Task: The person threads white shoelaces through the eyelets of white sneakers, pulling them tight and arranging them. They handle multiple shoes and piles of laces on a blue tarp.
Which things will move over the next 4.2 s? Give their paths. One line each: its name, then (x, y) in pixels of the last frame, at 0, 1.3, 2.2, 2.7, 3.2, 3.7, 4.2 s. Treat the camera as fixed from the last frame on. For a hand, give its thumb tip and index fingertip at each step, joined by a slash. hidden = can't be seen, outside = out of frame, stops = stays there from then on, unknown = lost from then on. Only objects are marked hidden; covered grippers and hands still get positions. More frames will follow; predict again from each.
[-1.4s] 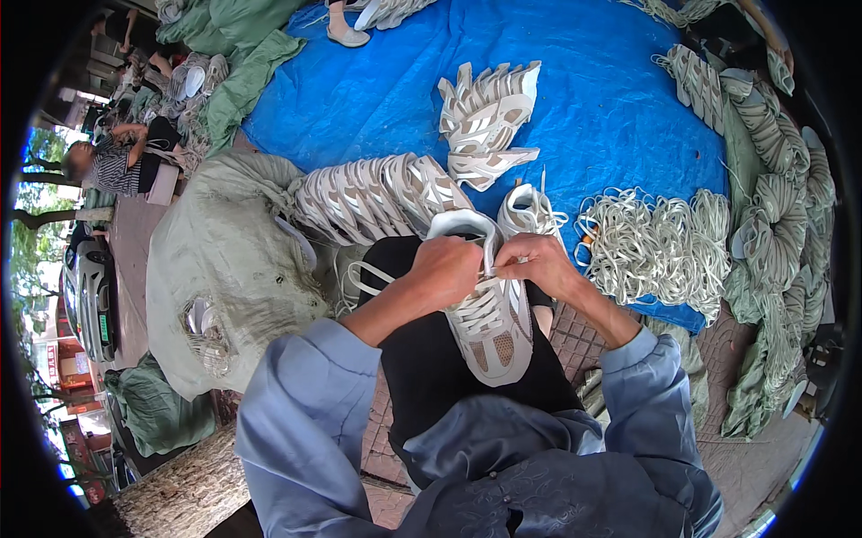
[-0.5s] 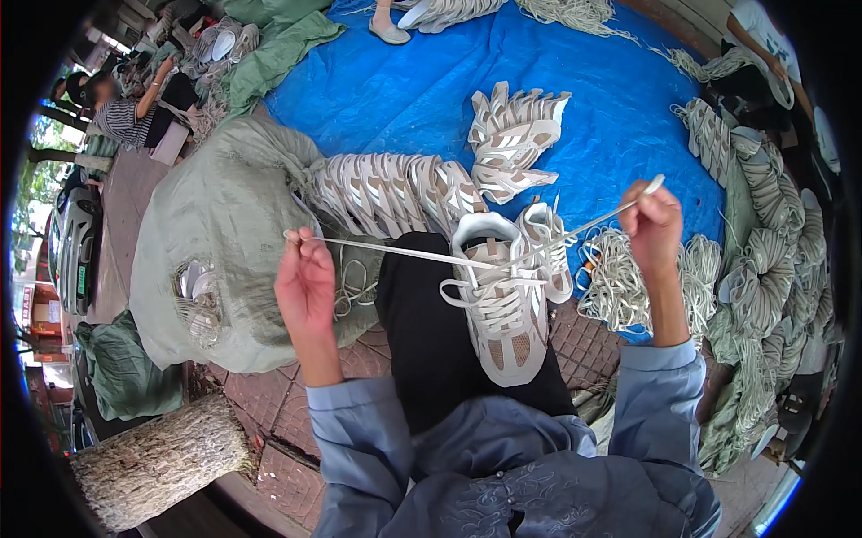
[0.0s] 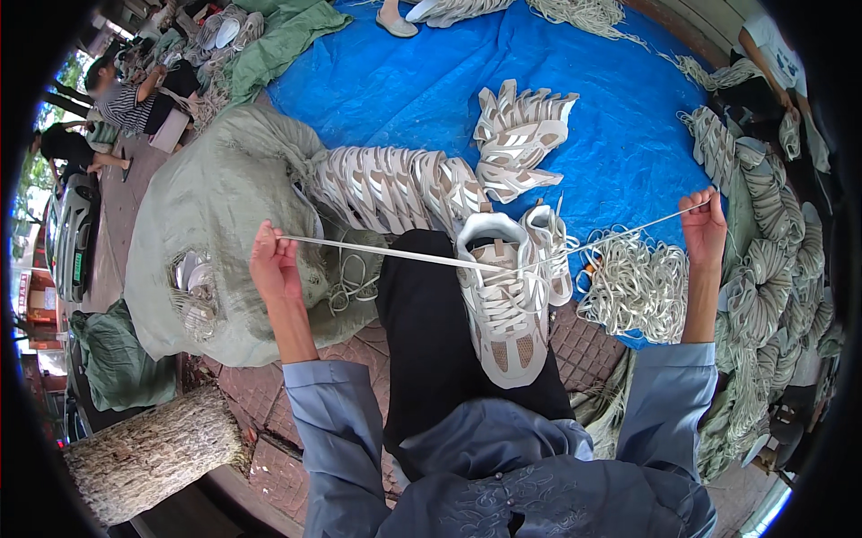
white shoelace: (504, 276) (502, 282) (493, 305) (499, 298) (501, 299) (501, 305) (494, 310)
left hand: (269, 230)/(271, 219) (297, 224)/(306, 214) (464, 288)/(464, 285) (465, 286)/(463, 282) (472, 278)/(468, 276) (503, 264)/(498, 261) (500, 269)/(497, 274)
right hand: (717, 193)/(711, 191) (564, 258)/(559, 263) (494, 305)/(498, 297) (532, 280)/(527, 278) (534, 276)/(534, 274) (532, 265)/(537, 265) (519, 278)/(521, 274)

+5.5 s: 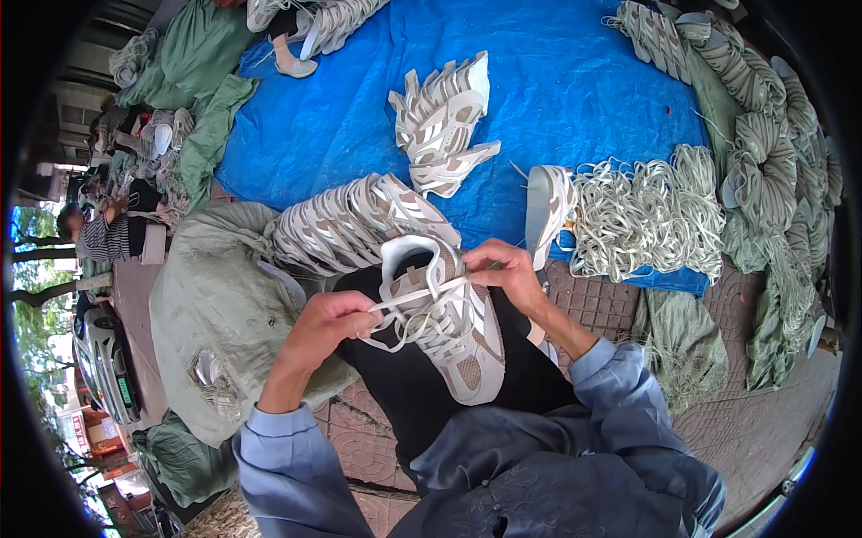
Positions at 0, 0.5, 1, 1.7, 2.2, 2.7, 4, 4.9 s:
white and beige sneaker upper: (447, 320) (441, 317) (444, 311) (436, 311) (422, 240) (435, 233) (440, 318) (245, 170)
white shoelace: (426, 311) (416, 305) (429, 319) (427, 315) (411, 249) (403, 240) (461, 365) (222, 169)
white and beige sneaker upper: (548, 213) (542, 210) (541, 209) (486, 216) (485, 226) (503, 215) (463, 297) (265, 143)
left hand: (374, 317)/(379, 321) (328, 298)/(335, 297) (413, 277)/(407, 264) (412, 269)/(409, 269) (399, 180)/(393, 192) (362, 178)/(373, 184) (420, 347)/(429, 329) (255, 188)/(256, 163)
right hand: (471, 279)/(466, 261) (538, 248)/(542, 235) (548, 218)/(552, 220) (506, 203)/(498, 187) (511, 235)/(518, 234) (522, 248)/(504, 227) (531, 357)/(465, 298) (471, 244)/(446, 205)

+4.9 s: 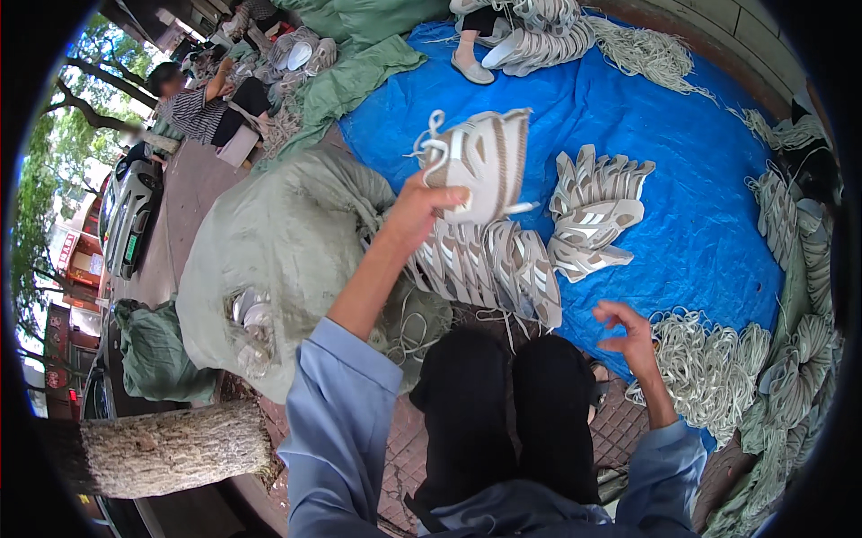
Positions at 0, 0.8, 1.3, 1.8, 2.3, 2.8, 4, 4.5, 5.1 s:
white and beige sneaker upper: (465, 168) (414, 185) (419, 179) stops
white and beige sneaker upper: (508, 161) (433, 164) stops
white and beige sneaker upper: (580, 264) (576, 252) (640, 281) (668, 321) (765, 253) (623, 394) (551, 387) (578, 377) (565, 393)
white and beige sneaker upper: (602, 256) (611, 238) (624, 307) (615, 308) (591, 355) (632, 352) (632, 352) (632, 352) hidden
white shoelace: hidden hidden hidden hidden hidden hidden (639, 350) (666, 349) (623, 425)
left hand: (464, 193)/(467, 164) (407, 203)/(405, 192) (473, 223)/(474, 214) (588, 254)/(622, 255) (640, 313)/(654, 271) (559, 378)/(558, 379) (556, 431)/(561, 410) (585, 428)/(597, 411) (640, 379)/(647, 386)
right hand: (599, 348)/(600, 307) (599, 283)/(597, 265) (693, 307)/(679, 278) (722, 325)/(695, 256) unknown

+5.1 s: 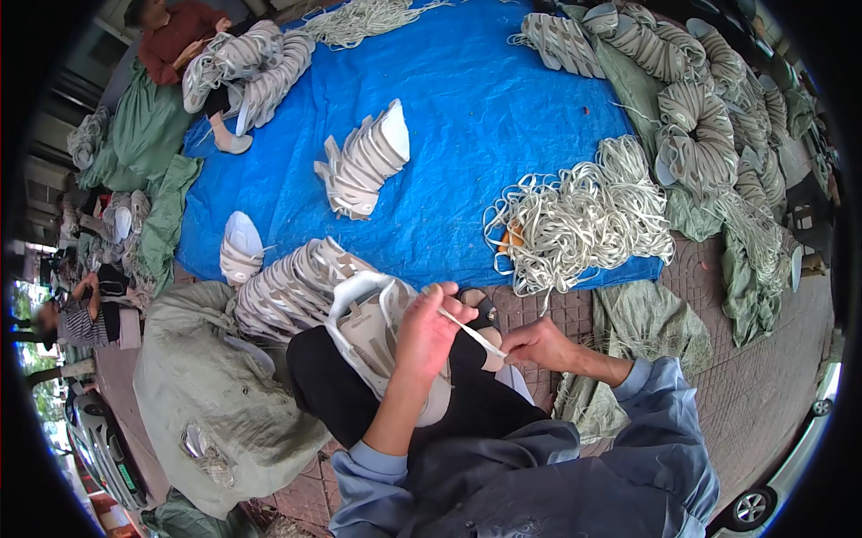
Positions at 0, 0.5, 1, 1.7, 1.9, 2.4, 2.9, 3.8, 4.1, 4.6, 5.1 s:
white shoelace: (474, 335) (389, 336) (383, 379) (381, 375) (406, 356) (412, 364) (411, 363) (416, 361) (410, 364) stops
left hand: (436, 290)/(454, 289) (412, 363)/(430, 357) (336, 371)/(359, 348) (409, 377)/(428, 376) (441, 388)/(434, 375) (452, 418)/(435, 386) stops
right hand: (509, 362)/(502, 355) (366, 319)/(347, 313) (409, 394)/(403, 383) (384, 381)/(371, 373) (404, 361)/(392, 353) (427, 355)/(429, 354) (423, 358)/(425, 353) (422, 357)/(425, 354) (423, 351)/(424, 351) (419, 360)/(413, 358) (419, 357)/(415, 352)

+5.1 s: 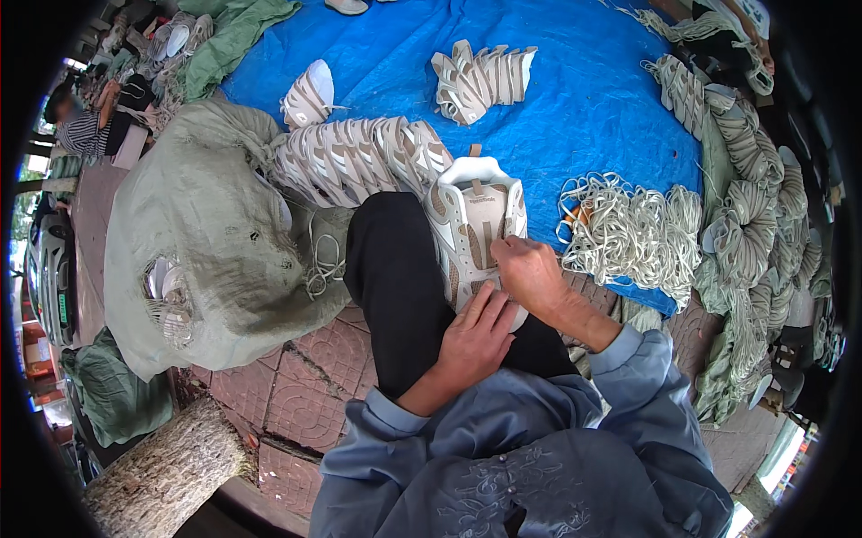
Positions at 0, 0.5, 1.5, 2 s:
white and beige sneaker upper: (478, 242) (485, 248) (515, 242) (522, 232)
left hand: (508, 340)/(514, 306) (478, 286)/(479, 275) (481, 275)/(471, 279) (464, 268)/(459, 275)
right hand: (503, 268)/(504, 261) (499, 263)/(495, 256) (490, 270)/(484, 265) (499, 268)/(496, 250)

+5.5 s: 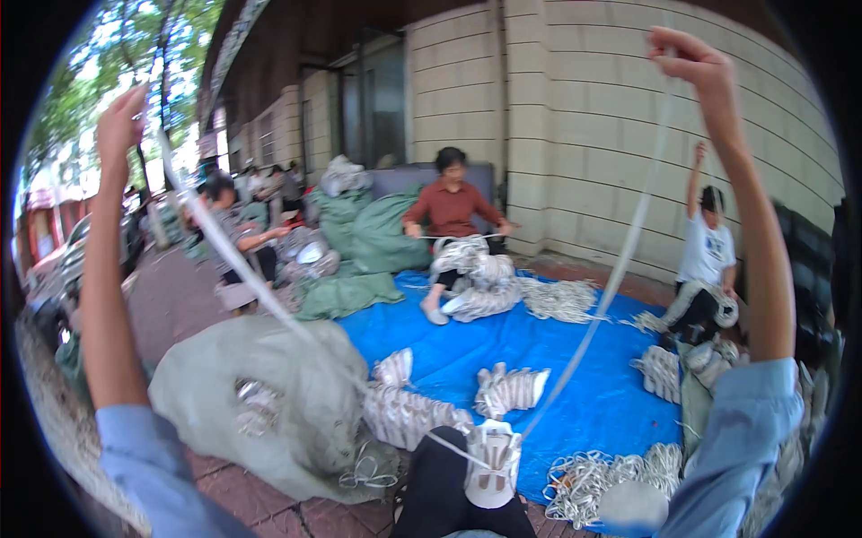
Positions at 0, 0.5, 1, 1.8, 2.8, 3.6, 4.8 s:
white shoelace: (494, 467) (504, 481) (507, 486) (489, 476) (489, 473) (487, 474) (475, 480)

